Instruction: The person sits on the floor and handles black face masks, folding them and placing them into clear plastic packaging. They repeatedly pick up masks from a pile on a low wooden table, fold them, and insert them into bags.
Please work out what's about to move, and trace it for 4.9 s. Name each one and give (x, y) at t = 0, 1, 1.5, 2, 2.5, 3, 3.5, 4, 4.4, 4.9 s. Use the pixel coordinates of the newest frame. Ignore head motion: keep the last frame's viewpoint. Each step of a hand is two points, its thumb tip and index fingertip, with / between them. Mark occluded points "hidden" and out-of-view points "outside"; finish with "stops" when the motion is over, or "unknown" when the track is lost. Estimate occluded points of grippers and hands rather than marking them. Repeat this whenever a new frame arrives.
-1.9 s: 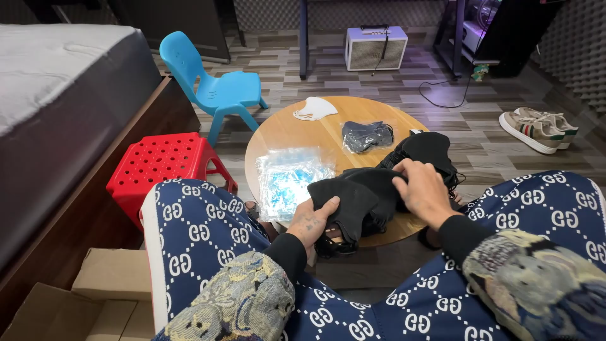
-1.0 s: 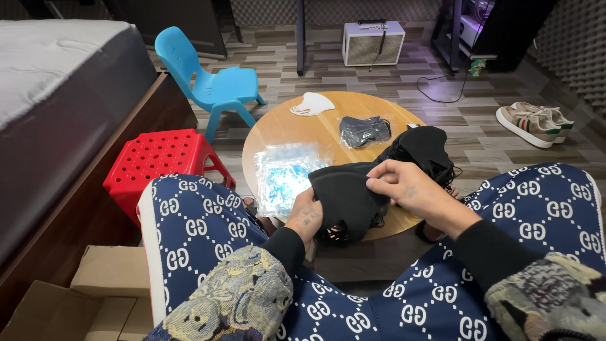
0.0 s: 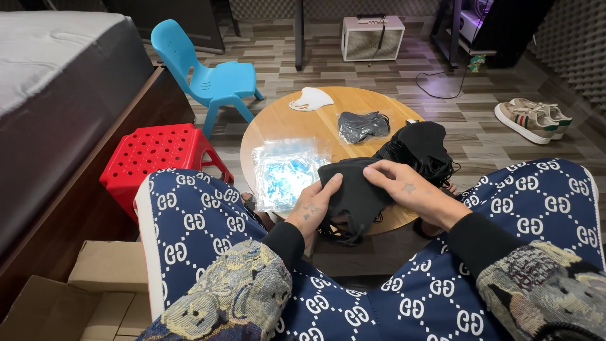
stack of black face masks: (352, 197) (354, 193) (340, 194) (338, 194) (337, 193) (336, 190) (338, 199) (345, 199) (352, 193) (359, 191)
black face mask: hidden hidden (370, 169) (370, 169) (373, 170) (411, 168) (354, 190) (353, 188) (354, 189) hidden
left hand: (349, 170)/(345, 178) (355, 177)/(355, 188) (335, 183)/(329, 190) (333, 184)/(324, 191) (332, 184)/(324, 190) (329, 181)/(327, 184) (346, 179)/(340, 184) (350, 179)/(346, 187) (349, 172)/(348, 185) (326, 154)/(328, 156)
right hand: (361, 169)/(359, 174) (362, 168)/(357, 178) (377, 175)/(379, 159) (381, 182)/(385, 161) (386, 176)/(392, 164) (433, 150)/(426, 142) (374, 176)/(369, 173) (368, 180)/(372, 174) (366, 174)/(373, 164) (367, 171)/(366, 180)

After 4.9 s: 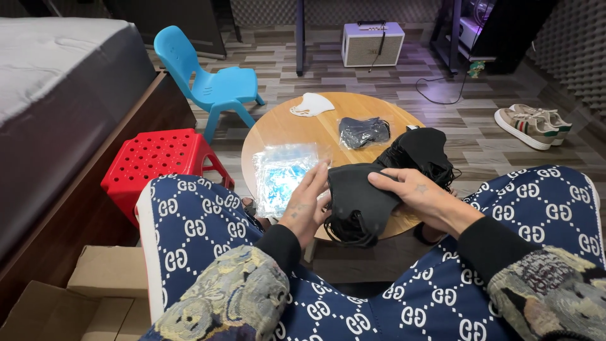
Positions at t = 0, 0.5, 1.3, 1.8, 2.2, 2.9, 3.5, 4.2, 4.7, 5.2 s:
stack of black face masks: (361, 197) (360, 199) (337, 196) (336, 198) (337, 197) (324, 188) (346, 204) (357, 200) (361, 200) (363, 213)
black face mask: hidden hidden (370, 178) (370, 178) (378, 177) (363, 203) (355, 197) (359, 197) hidden hidden
left hand: (328, 161)/(330, 162) (325, 165)/(340, 166) (334, 190)/(329, 197) (336, 192)/(328, 198) (331, 191)/(325, 197) (341, 189)/(336, 195) (348, 187)/(345, 194) (354, 181)/(351, 191) (330, 169)/(340, 166) (356, 193)/(347, 186)
right hand: (368, 177)/(367, 186) (368, 178)/(362, 191) (379, 176)/(383, 173) (384, 192)/(389, 169) (399, 169)/(397, 158) (379, 183)/(369, 179) (375, 183)/(379, 184) (363, 176)/(363, 179) (374, 181)/(365, 189) (365, 183)/(361, 191)

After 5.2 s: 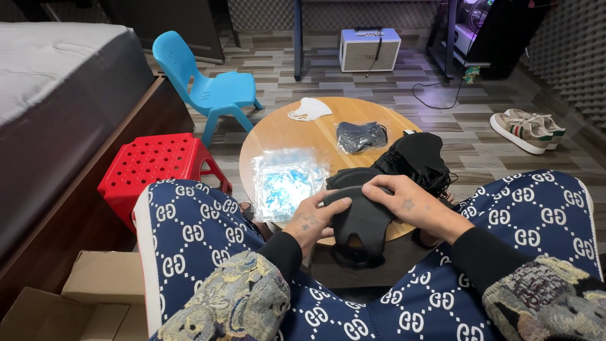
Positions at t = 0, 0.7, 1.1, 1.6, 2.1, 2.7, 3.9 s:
stack of black face masks: (361, 218) (376, 195) (375, 199) stops
clear plastic bag: (287, 183) (287, 183) (290, 188) (292, 189) (291, 190) (289, 189) (343, 202)
left hand: (354, 197)/(345, 191) (307, 187)/(297, 190) (276, 203)/(257, 205) (259, 190)/(248, 206) (273, 198)/(250, 201) (259, 190)/(258, 187) (321, 165)/(305, 172)
right hand: (363, 187)/(359, 196) (376, 183)/(377, 189) (375, 186)/(377, 193) (376, 188)/(377, 193) stops

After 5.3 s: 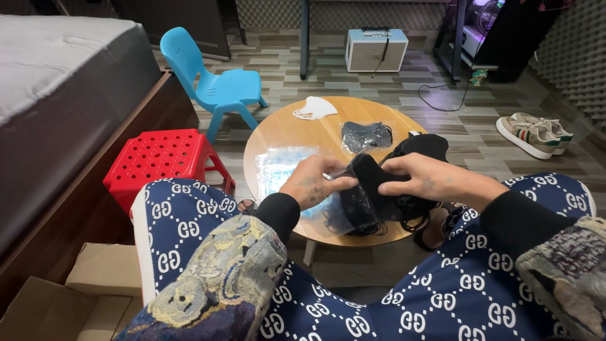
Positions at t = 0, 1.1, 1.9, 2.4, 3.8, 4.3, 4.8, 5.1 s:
stack of black face masks: (371, 189) (360, 192) (342, 184) (358, 160) hidden hidden hidden hidden
clear plastic bag: (352, 202) (359, 190) (344, 182) (356, 158) hidden hidden hidden hidden
left hand: (356, 181)/(349, 175) (348, 182)/(335, 173) (335, 162)/(323, 167) (345, 149)/(336, 154) (319, 178)/(316, 178) (323, 183)/(319, 183) stops
right hand: (380, 192)/(375, 183) (378, 186)/(371, 190) (390, 180)/(378, 189) (368, 196)/(358, 200) unknown

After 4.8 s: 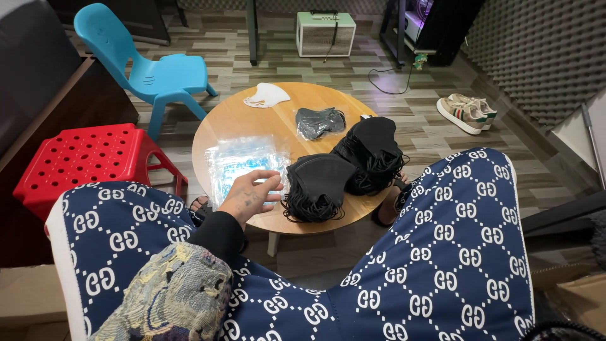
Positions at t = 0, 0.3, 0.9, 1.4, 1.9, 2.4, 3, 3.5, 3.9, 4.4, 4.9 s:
black face mask: (319, 177) (319, 177) (319, 177) (319, 177) (319, 177) (319, 177) (324, 180) (282, 190) stops
left hand: (280, 176)/(278, 176) (280, 178)/(279, 177) (280, 179)/(278, 178) (280, 180)/(277, 180) (281, 193)/(280, 192) (282, 198)/(282, 197) (297, 170)/(287, 178) (283, 180)/(273, 189) (281, 182)/(270, 190) (286, 179)/(278, 185) (286, 180)/(280, 185)

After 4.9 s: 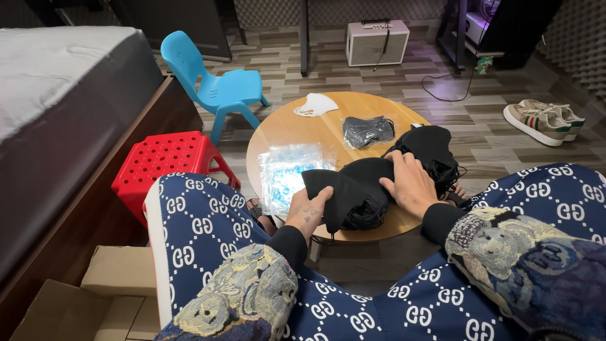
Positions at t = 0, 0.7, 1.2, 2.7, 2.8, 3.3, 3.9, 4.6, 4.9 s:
black face mask: (331, 192) (328, 187) (343, 196) (357, 197) (355, 197) (334, 198) stops
black face mask: (367, 173) (395, 201) (358, 195) (361, 195) (359, 196) (337, 198) (337, 199) (338, 193) hidden
black face mask: hidden hidden hidden hidden hidden (371, 179) (371, 179) (402, 190) (358, 195)
left hand: (337, 184)/(329, 189) (330, 175)/(325, 183) (343, 180)/(342, 186) (347, 171)/(349, 181) (356, 183)/(352, 196) (328, 190)/(322, 200) (331, 192)/(325, 203) (331, 182)/(326, 194) (341, 186)/(338, 196)
right hand: (383, 179)/(389, 163) (414, 185)/(411, 183) (373, 183)/(377, 184) (371, 178)/(366, 187) (366, 179)/(362, 186) (387, 176)/(389, 170) (385, 183)/(395, 166) (424, 167)/(424, 167) (380, 184)/(381, 182)

